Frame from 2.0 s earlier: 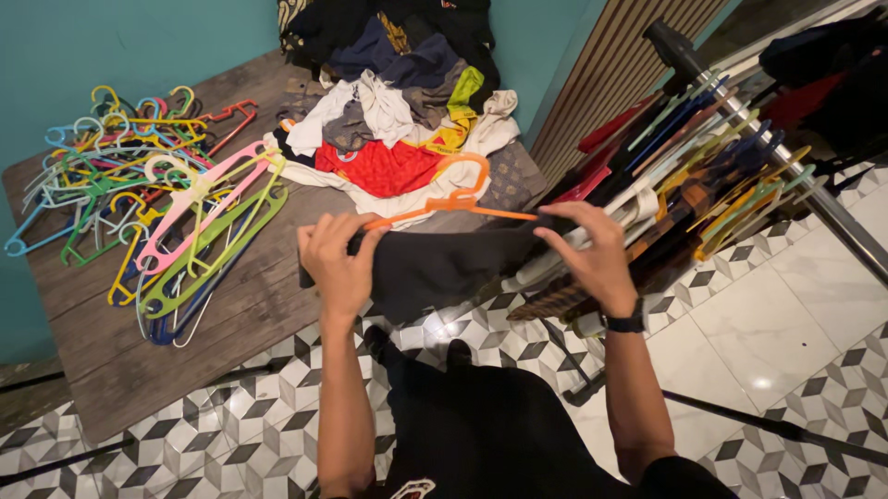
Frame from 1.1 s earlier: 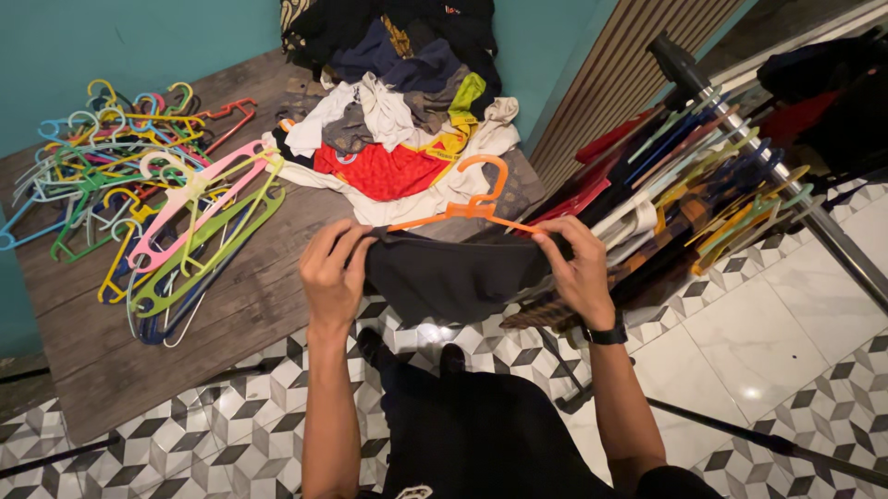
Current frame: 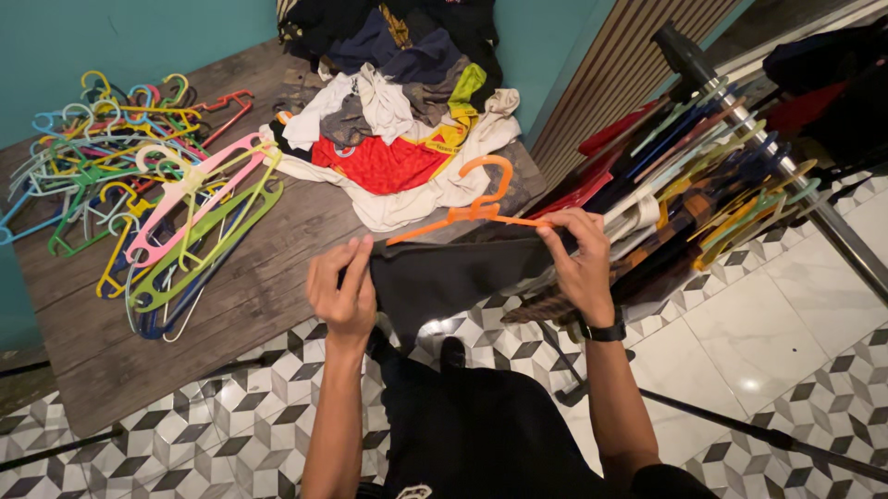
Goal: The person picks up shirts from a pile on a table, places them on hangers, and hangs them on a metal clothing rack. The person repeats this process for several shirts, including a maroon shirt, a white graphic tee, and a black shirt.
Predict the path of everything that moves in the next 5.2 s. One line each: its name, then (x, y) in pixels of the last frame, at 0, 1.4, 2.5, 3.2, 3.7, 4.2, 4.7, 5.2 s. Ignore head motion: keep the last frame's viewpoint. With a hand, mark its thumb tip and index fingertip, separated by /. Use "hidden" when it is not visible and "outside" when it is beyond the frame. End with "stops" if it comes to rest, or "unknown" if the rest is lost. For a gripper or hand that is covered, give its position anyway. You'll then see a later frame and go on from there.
orange plastic hanger: (473, 212) (466, 214) (406, 203) (461, 239) (462, 227) (446, 223) (439, 236) (450, 265)
black shirt: (455, 277) (460, 281) (428, 263) (443, 279) (441, 291) (417, 282) (376, 271) (372, 288)
left hand: (365, 250)/(367, 237) (399, 251)/(388, 239) (343, 238)/(328, 232) (381, 261)/(363, 254) (372, 265)/(367, 242) (339, 254)/(330, 233) (275, 255)/(277, 238) (226, 271)/(237, 250)
right hand: (540, 228)/(546, 222) (538, 232)/(542, 223) (540, 257)/(544, 239) (518, 254)/(518, 242) (525, 251)/(533, 246) (505, 253)/(513, 251) (484, 276)/(492, 276) (481, 310)/(488, 311)

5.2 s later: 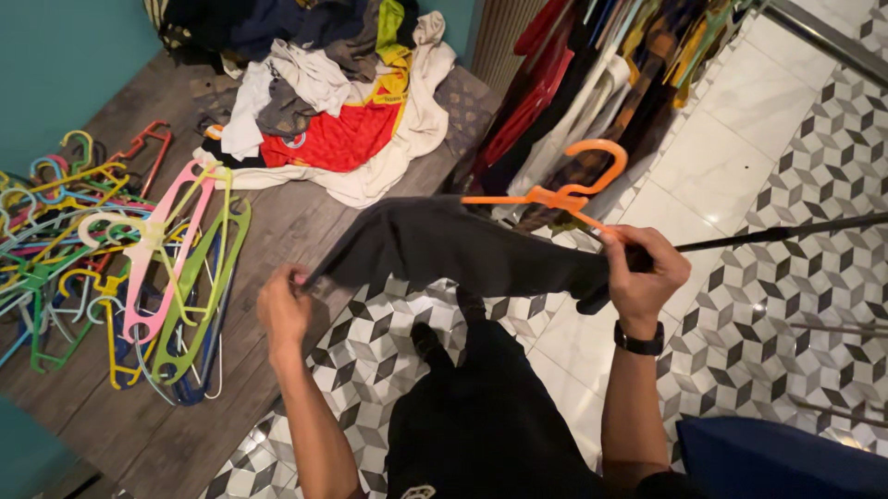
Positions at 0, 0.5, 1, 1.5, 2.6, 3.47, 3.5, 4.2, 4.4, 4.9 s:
orange plastic hanger: (555, 200) (545, 215) (585, 214) (660, 196) (706, 198) (651, 201) (650, 201) (671, 181) (685, 176) (716, 175)
black shirt: (472, 252) (492, 260) (541, 261) (622, 252) (698, 234) (634, 229) (631, 229) (655, 217) (671, 213) (710, 206)
left hand: (298, 292)/(299, 267) (408, 223)/(400, 186) (483, 219)/(479, 207) (563, 216)/(561, 202) (635, 212)/(629, 205) (581, 215)/(573, 209) (580, 216)/(571, 210) (601, 207)/(591, 200) (617, 209)/(610, 196) (650, 220)/(646, 205)
right hand: (608, 232)/(616, 230) (597, 247)/(607, 245) (635, 246)/(644, 245) (706, 222)/(717, 219) (776, 225)/(782, 208) (700, 222)/(714, 208) (700, 222)/(713, 207) (715, 192)/(727, 180) (731, 182)/(742, 171) (761, 173)/(769, 163)

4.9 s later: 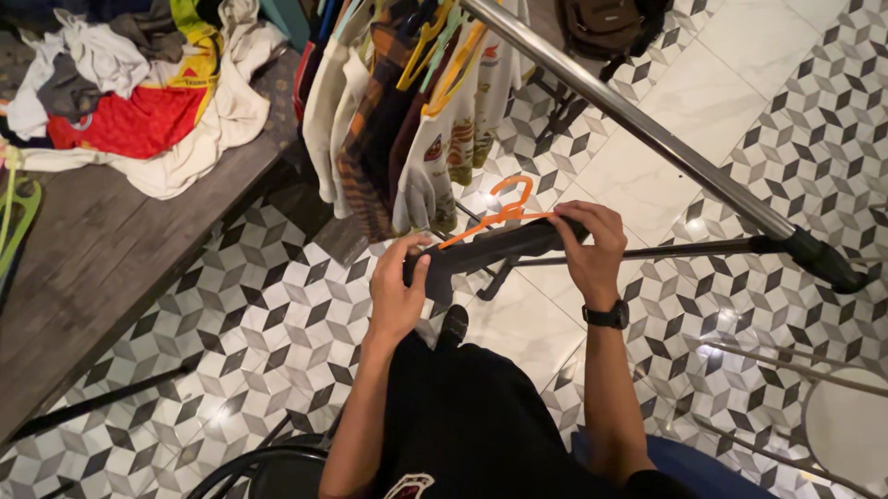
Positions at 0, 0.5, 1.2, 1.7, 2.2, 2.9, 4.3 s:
orange plastic hanger: (502, 216) (499, 204) (496, 167) (540, 112) (558, 60) (560, 41) (534, 39)
black shirt: (493, 249) (488, 244) (486, 208) (537, 162) (558, 118) (568, 90) (550, 76)
left hand: (426, 258)/(424, 241) (425, 256)/(424, 234) (423, 229)/(425, 206) (482, 188)/(486, 161) (511, 151)/(512, 124) (520, 145)/(518, 121) (495, 180)/(478, 166)
right hand: (554, 218)/(560, 209) (550, 206)/(555, 198) (548, 164)/(552, 153) (588, 105)/(588, 95) (603, 42)/(607, 28) (591, 24)/(587, 8) (498, 159)/(486, 145)

